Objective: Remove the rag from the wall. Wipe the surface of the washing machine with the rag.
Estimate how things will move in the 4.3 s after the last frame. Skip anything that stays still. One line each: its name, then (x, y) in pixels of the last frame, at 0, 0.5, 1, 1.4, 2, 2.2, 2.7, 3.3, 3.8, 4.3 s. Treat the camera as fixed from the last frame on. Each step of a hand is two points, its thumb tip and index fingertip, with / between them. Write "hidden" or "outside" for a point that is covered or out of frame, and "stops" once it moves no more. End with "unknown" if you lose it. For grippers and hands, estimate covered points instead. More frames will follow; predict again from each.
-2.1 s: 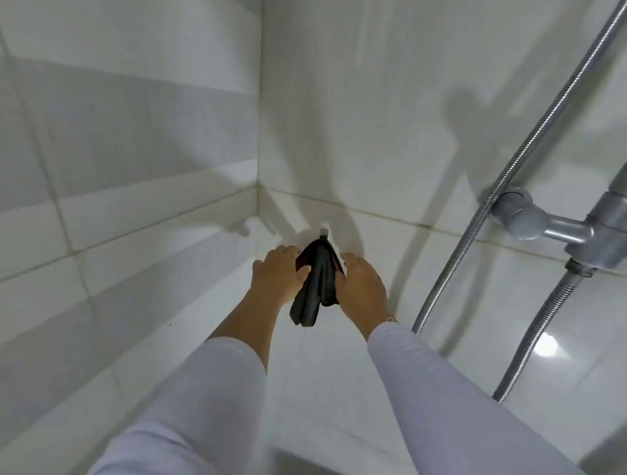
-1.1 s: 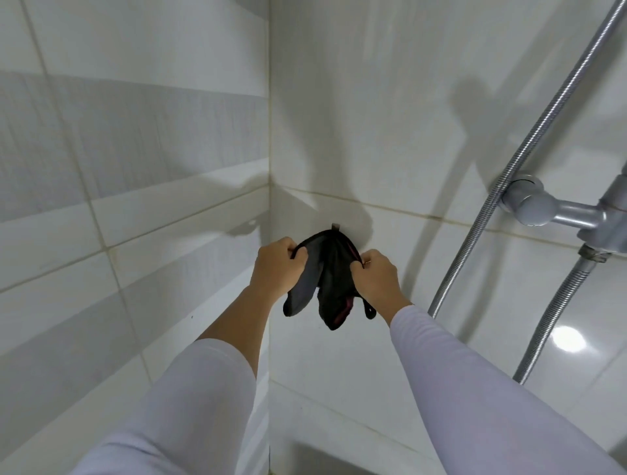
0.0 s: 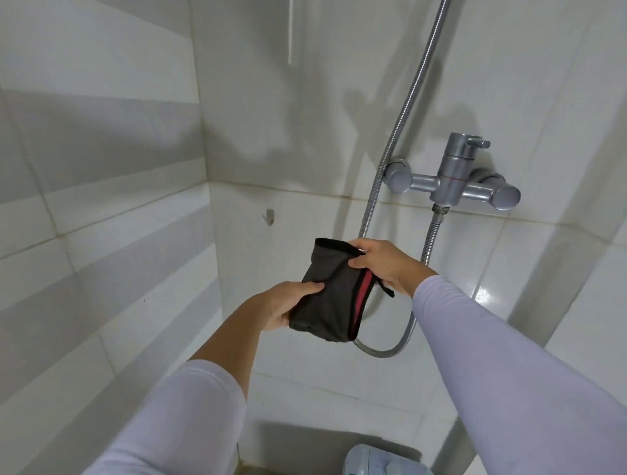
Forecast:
dark rag with red lining: (333, 291) (337, 318) (410, 372) (457, 425) outside outside outside outside outside outside
left hand: (324, 286)/(324, 293) (338, 301)/(343, 310) (395, 351)/(405, 352) (397, 404)/(393, 400) (384, 469)/(381, 447) (384, 469)/(381, 447) outside outside/(387, 470) outside/(393, 460) outside/(393, 462)
right hand: (349, 263)/(338, 251) (359, 304)/(345, 307) (400, 364)/(400, 360) (452, 424)/(456, 409) outside/(436, 455) outside/(438, 467) outside outside outside/(428, 458) outside

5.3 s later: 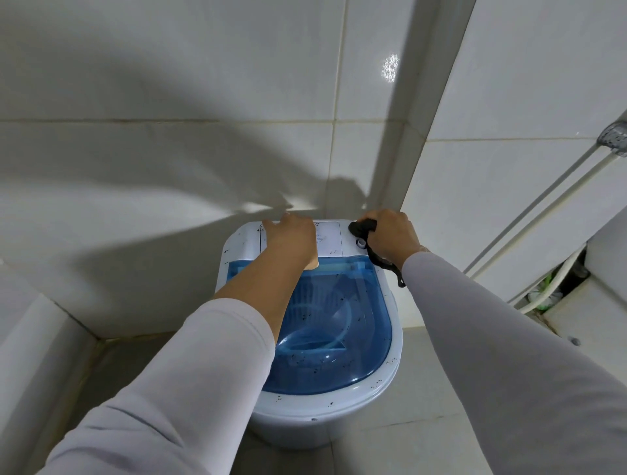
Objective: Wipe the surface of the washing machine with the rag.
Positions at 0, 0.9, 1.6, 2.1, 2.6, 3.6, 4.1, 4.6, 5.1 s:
dark rag with red lining: (364, 233) (382, 263) (394, 304) (400, 335) (394, 374) (326, 419) (300, 419) (294, 419) (320, 434)
left hand: (304, 258)/(301, 228) (311, 260)/(297, 214) (321, 304)/(292, 238) (320, 325)/(292, 255) (319, 330)/(287, 258) (297, 369)/(273, 280) (297, 367)/(270, 278) (297, 367)/(266, 277) (296, 365)/(252, 286)
right hand: (379, 231)/(359, 220) (398, 261)/(371, 253) (380, 296)/(386, 295) (391, 329)/(394, 324) (391, 371)/(393, 358) (318, 410)/(330, 390) (293, 411)/(301, 394) (287, 411)/(289, 396) (329, 429)/(302, 415)

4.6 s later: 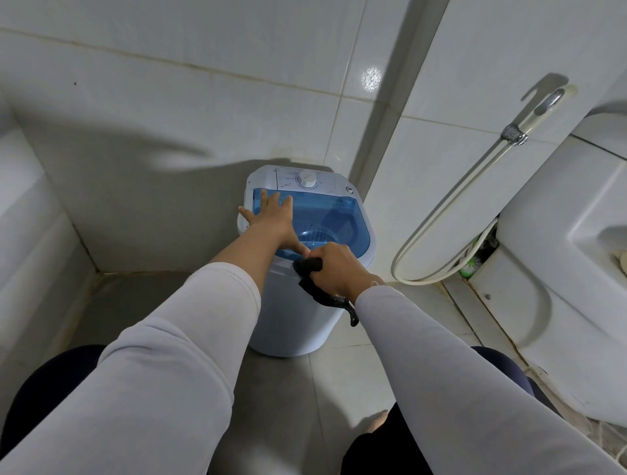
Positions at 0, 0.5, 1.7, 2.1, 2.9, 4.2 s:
dark rag with red lining: (310, 275) (328, 279) (290, 245) (289, 255) (254, 238) (243, 212)
left hand: (309, 252)/(287, 195) (309, 248)/(278, 199) (323, 265)/(244, 256) (323, 267)/(253, 251) (319, 267)/(243, 254) (261, 239)/(206, 204)
right hand: (307, 266)/(305, 265) (335, 273)/(316, 271) (311, 242)/(301, 258) (315, 251)/(304, 267) (275, 238)/(258, 255) (258, 207)/(249, 219)

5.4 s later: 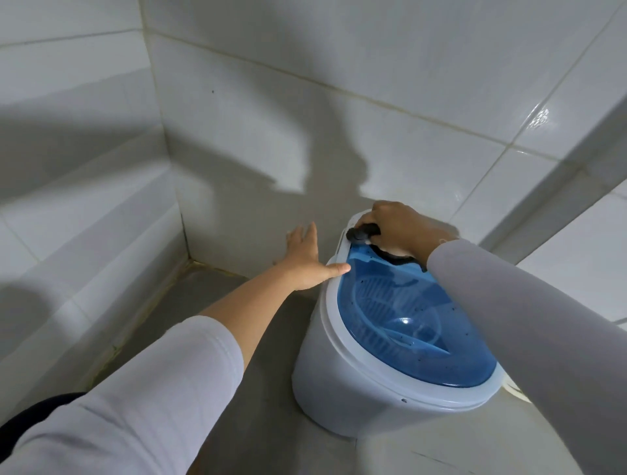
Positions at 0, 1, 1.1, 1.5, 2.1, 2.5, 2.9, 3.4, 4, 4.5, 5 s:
dark rag with red lining: (366, 236) (363, 214) (364, 214) (389, 213) (410, 213) (388, 221) (397, 238) (402, 234) (423, 221) (442, 227) (451, 243)
left hand: (347, 265)/(308, 219) (347, 269)/(314, 219) (347, 269)/(314, 219) (347, 269)/(314, 218) (354, 245)/(337, 203) (353, 244)/(337, 202) (353, 243)/(334, 202) (354, 243)/(335, 202) (353, 243)/(336, 201) (375, 230)/(362, 197) (383, 240)/(360, 211)
right hand: (370, 232)/(356, 228) (371, 210)/(369, 208) (373, 208)/(372, 208) (393, 205)/(399, 197) (409, 207)/(411, 198) (393, 216)/(381, 211) (412, 230)/(386, 235) (417, 229)/(403, 243) (439, 212)/(412, 221) (458, 223)/(428, 224) (463, 239)/(443, 232)

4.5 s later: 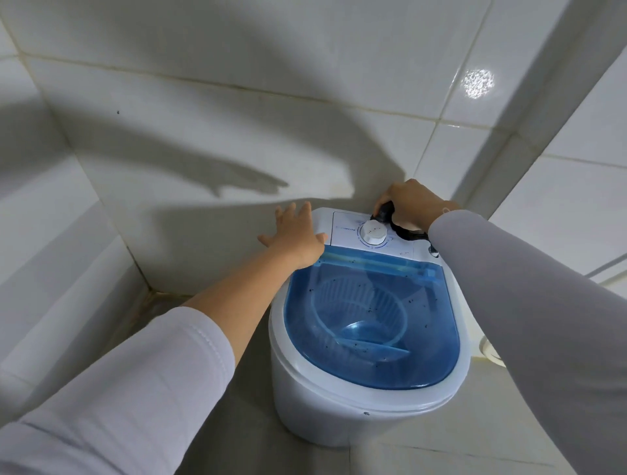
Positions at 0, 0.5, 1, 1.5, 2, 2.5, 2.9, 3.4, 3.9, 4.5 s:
dark rag with red lining: (390, 216) (401, 231) (401, 256) (415, 224) (380, 226) (379, 231) (390, 241) (394, 234) (298, 236) (292, 240)
left hand: (321, 232)/(303, 199) (332, 240)/(306, 213) (334, 240)/(307, 217) (338, 235)/(313, 214) (341, 239)/(312, 206) (342, 240)/(310, 207) (342, 239)/(312, 209) (321, 251)/(282, 230) (306, 312)/(267, 269) (306, 313)/(267, 262)
right hand: (404, 209)/(376, 215) (411, 225)/(392, 221) (410, 252)/(386, 249) (422, 211)/(402, 203) (390, 219)/(374, 214) (391, 223)/(368, 222) (407, 232)/(375, 238) (396, 219)/(379, 218) (306, 222)/(294, 217) (294, 247)/(286, 238)

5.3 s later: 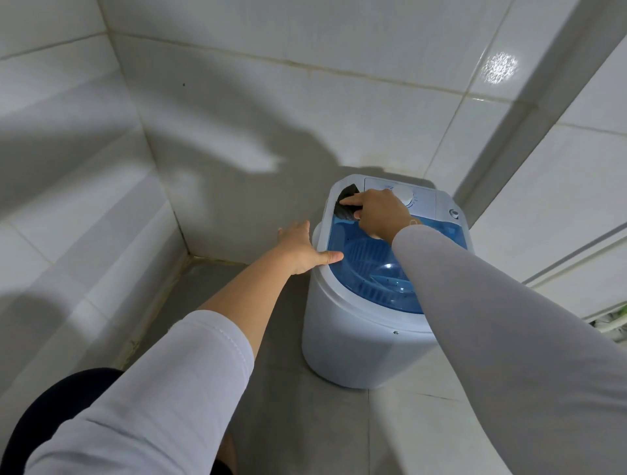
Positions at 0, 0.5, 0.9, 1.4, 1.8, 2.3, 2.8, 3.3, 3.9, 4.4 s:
dark rag with red lining: (348, 204) (384, 212) (422, 220) (457, 233) (386, 196) (339, 222) (371, 227) (423, 236) (458, 246) (333, 228)
left hand: (343, 253)/(305, 220) (342, 252)/(305, 219) (340, 250)/(303, 222) (338, 250)/(302, 226) (339, 250)/(305, 224) (338, 249)/(304, 226) (339, 249)/(309, 233) (338, 247)/(306, 229) (339, 247)/(310, 229) (343, 270)/(310, 235)
right hand: (362, 207)/(340, 198) (399, 217)/(377, 206) (439, 224)/(416, 216) (472, 236)/(456, 227) (404, 194)/(379, 182) (355, 227)/(329, 219) (390, 232)/(361, 221) (437, 242)/(414, 228) (473, 251)/(452, 238) (351, 231)/(324, 219)

